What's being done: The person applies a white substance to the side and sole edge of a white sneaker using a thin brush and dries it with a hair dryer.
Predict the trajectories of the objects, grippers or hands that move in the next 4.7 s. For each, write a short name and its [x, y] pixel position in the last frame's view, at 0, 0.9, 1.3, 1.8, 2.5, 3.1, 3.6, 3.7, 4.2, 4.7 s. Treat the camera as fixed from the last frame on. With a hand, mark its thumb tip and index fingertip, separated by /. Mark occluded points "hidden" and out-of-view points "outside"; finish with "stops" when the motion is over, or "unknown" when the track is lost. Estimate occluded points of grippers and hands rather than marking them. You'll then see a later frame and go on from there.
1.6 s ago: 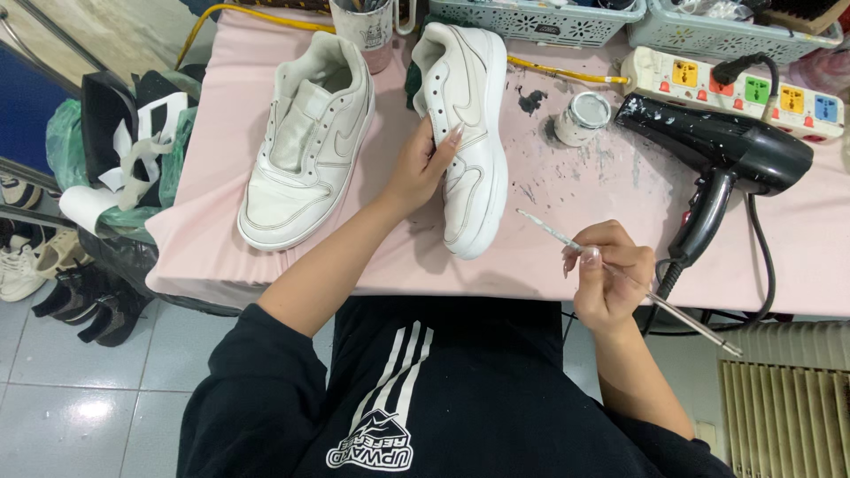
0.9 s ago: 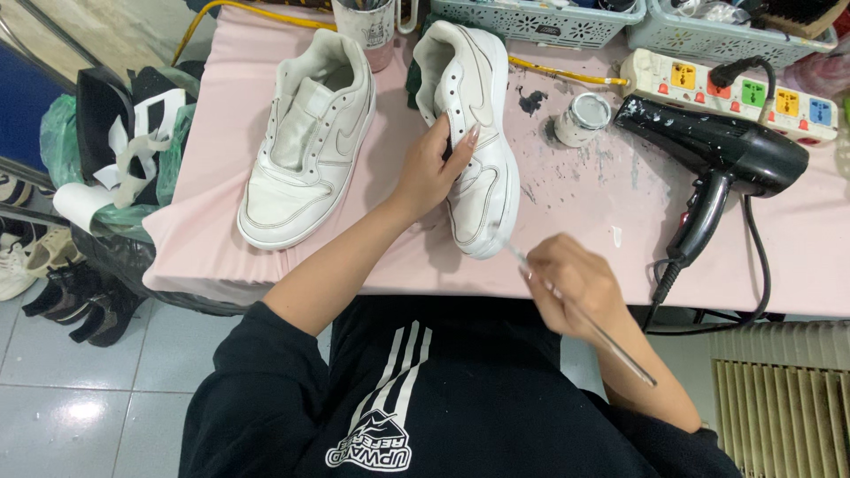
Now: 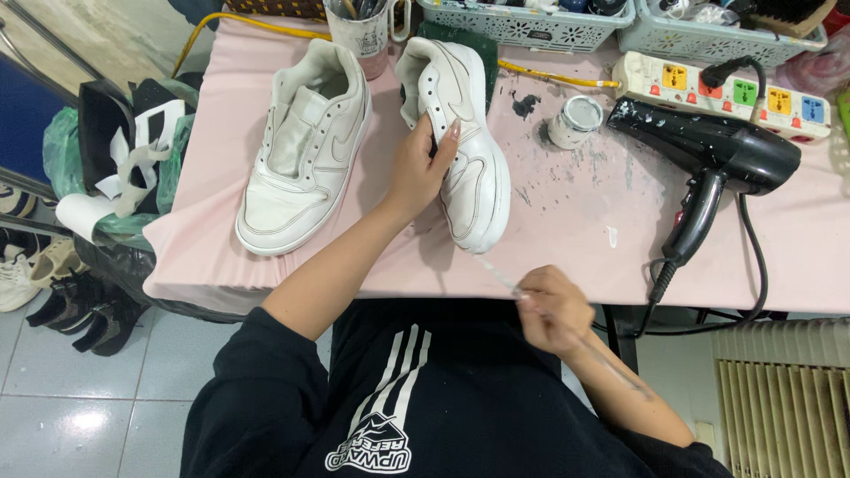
white sneaker: [461, 143] [471, 147] [469, 148] [465, 147] [511, 131] [522, 124] [509, 123] [499, 123] [474, 120] [477, 121]
thin paintbrush: [564, 327] [624, 264] [594, 269] [576, 322] [623, 328] [657, 323] [727, 277] [641, 209] hidden hidden
left hand: [456, 132]/[453, 116] [447, 150]/[453, 124] [447, 148]/[454, 122] [446, 142]/[454, 118] [505, 83]/[498, 86] [506, 69]/[502, 73] [490, 79]/[499, 68] [483, 81]/[491, 75] [456, 105]/[463, 83] [462, 125]/[465, 103]
right hand: [517, 285]/[529, 290] [586, 245]/[593, 254] [547, 241]/[558, 245] [522, 280]/[536, 290] [572, 280]/[594, 287] [596, 275]/[619, 285] [655, 226]/[666, 225] [596, 189]/[603, 179] [619, 146]/[643, 125] [692, 201]/[702, 212]

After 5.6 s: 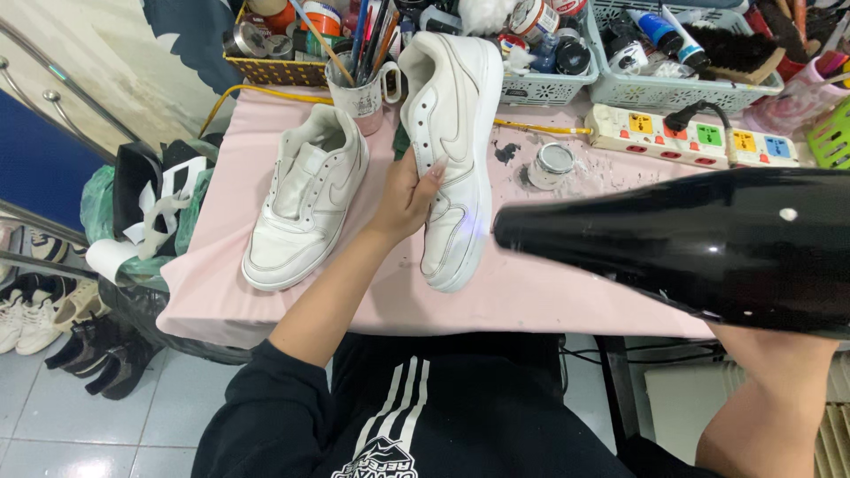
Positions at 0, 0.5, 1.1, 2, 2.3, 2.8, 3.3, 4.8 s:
white sneaker: [456, 159] [457, 168] [459, 177] [468, 145] [393, 167] [321, 196] [318, 203] [312, 205]
black hair dryer: [730, 250] [723, 227] [714, 245] [786, 275] [766, 264] [682, 239] [674, 238] [654, 261]
left hand: [437, 167]/[442, 145] [431, 169]/[437, 136] [433, 167]/[442, 135] [471, 168]/[471, 152] [399, 201]/[389, 182] [344, 225]/[348, 213] [335, 235]/[331, 222] [281, 237]/[277, 227]
right hand: [691, 283]/[748, 233] [693, 259]/[738, 226] [684, 265]/[736, 232] [775, 334]/[829, 325] [746, 315]/[828, 311] [646, 288]/[715, 253] [632, 283]/[678, 267] [600, 290]/[641, 269]

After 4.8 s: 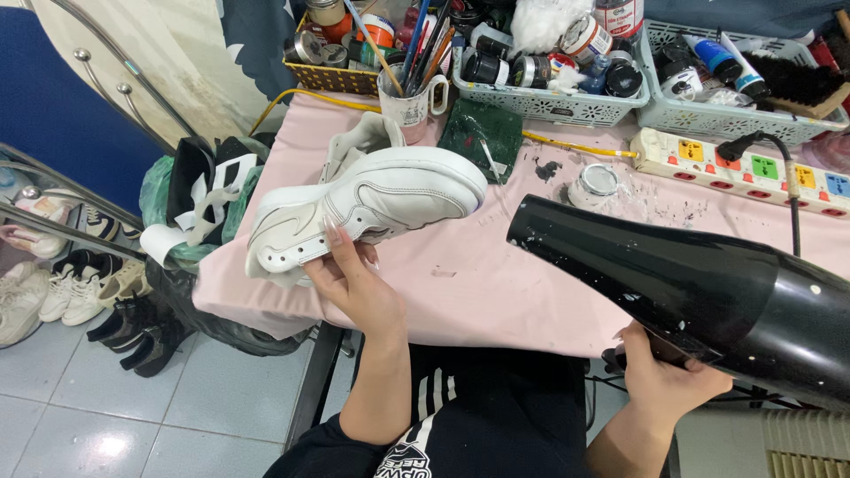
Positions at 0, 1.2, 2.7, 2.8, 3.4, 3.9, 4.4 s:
white sneaker: [361, 206] [370, 208] [378, 208] [375, 209] [366, 211] [371, 206] [392, 202]
black hair dryer: [697, 292] [680, 283] [718, 290] [718, 292] [678, 288] [709, 289] [728, 295]
left hand: [330, 233]/[327, 224] [340, 233]/[336, 222] [394, 237]/[402, 235] [385, 240]/[394, 234] [346, 234]/[331, 223] [382, 236]/[392, 235] [414, 233]/[417, 230]
right hand: [637, 316]/[683, 299] [619, 310]/[644, 298] [657, 321]/[677, 320] [655, 321]/[674, 319] [620, 311]/[628, 310] [652, 317]/[688, 307] [671, 326]/[717, 315]

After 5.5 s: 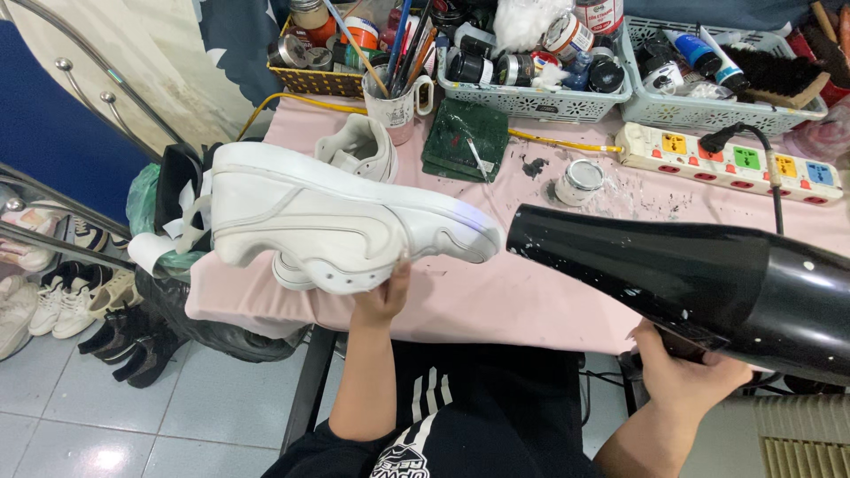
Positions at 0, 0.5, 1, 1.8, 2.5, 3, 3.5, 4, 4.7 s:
white sneaker: [356, 219] [364, 214] [355, 217] [373, 223] [364, 215] [378, 211] [375, 205] [369, 211] [377, 213]
black hair dryer: [697, 285] [687, 277] [667, 273] [694, 273] [686, 274] [685, 268] [696, 287] [690, 285] [668, 241]
left hand: [402, 256]/[396, 235] [355, 242]/[347, 233] [356, 244]/[346, 230] [399, 245]/[404, 240] [393, 241]/[399, 239] [431, 252]/[430, 238] [388, 238]/[396, 231] [382, 238]/[389, 233] [425, 250]/[426, 241]
right hand: [647, 308]/[685, 297] [631, 307]/[649, 304] [611, 307]/[633, 297] [641, 302]/[668, 292] [634, 309]/[661, 297] [640, 293]/[675, 279] [649, 318]/[682, 310] [643, 315]/[680, 302] [628, 280]/[657, 268]

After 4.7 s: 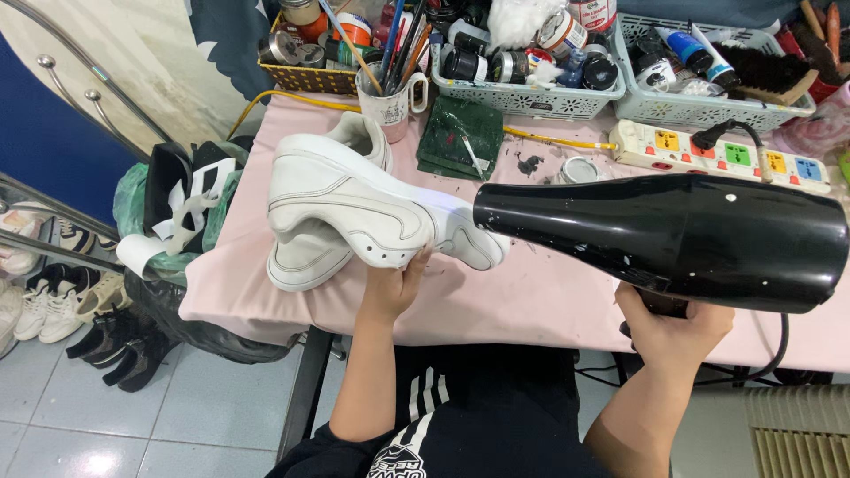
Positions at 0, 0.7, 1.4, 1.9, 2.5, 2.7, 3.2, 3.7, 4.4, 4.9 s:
white sneaker: [379, 208] [366, 203] [393, 207] [460, 192] [504, 173] [510, 181] [501, 184] [490, 185] [469, 176] [468, 178]
thin paintbrush: [467, 146] [467, 146] [467, 146] hidden hidden hidden hidden hidden hidden [562, 134]
black hair dryer: [671, 239] [690, 282] [746, 208] [704, 202] stops
left hand: [426, 247]/[427, 238] [384, 230]/[382, 216] [380, 223]/[374, 205] [438, 169]/[443, 161] [495, 157]/[507, 133] [490, 159]/[500, 131] [478, 164]/[487, 140] [467, 163]/[475, 145] [443, 159]/[452, 141] [445, 161]/[452, 142]
right hand: [630, 278]/[658, 267] [649, 315]/[667, 310] [702, 256]/[751, 260] [683, 234]/[710, 239] [582, 241]/[535, 212] [556, 234]/[500, 209] [525, 236]/[485, 213] [463, 274]/[500, 208] [503, 214]/[510, 185] [562, 175]/[551, 167]

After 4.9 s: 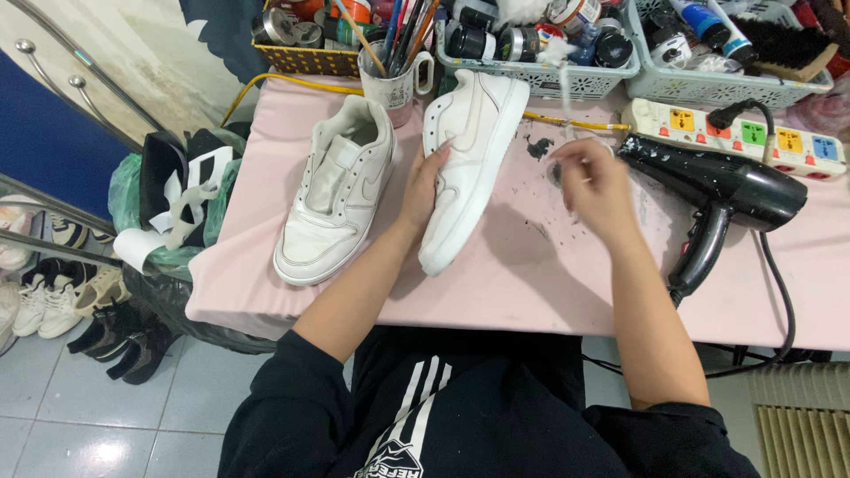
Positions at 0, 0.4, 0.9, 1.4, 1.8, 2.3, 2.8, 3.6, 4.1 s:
white sneaker: [467, 170] [477, 175] [483, 177] [493, 186] [492, 188] [485, 194] stops
thin paintbrush: [567, 119] [652, 144] [696, 146] [670, 151] [651, 137] [682, 157] [666, 194] [607, 248] [604, 258]
left hand: [443, 153]/[450, 131] [468, 158]/[471, 136] [473, 173]/[474, 148] [486, 192]/[492, 167] [486, 193]/[492, 169] [480, 185]/[486, 160] [472, 192]/[477, 165] [474, 205]/[481, 175] [472, 204]/[479, 174]
right hand: [567, 164]/[556, 156] [637, 143]/[646, 145] [705, 136]/[697, 145] [646, 141]/[644, 149] [620, 141]/[627, 149] [706, 137]/[687, 159] [661, 182]/[658, 191] [581, 231]/[590, 236] [575, 238]/[578, 238]

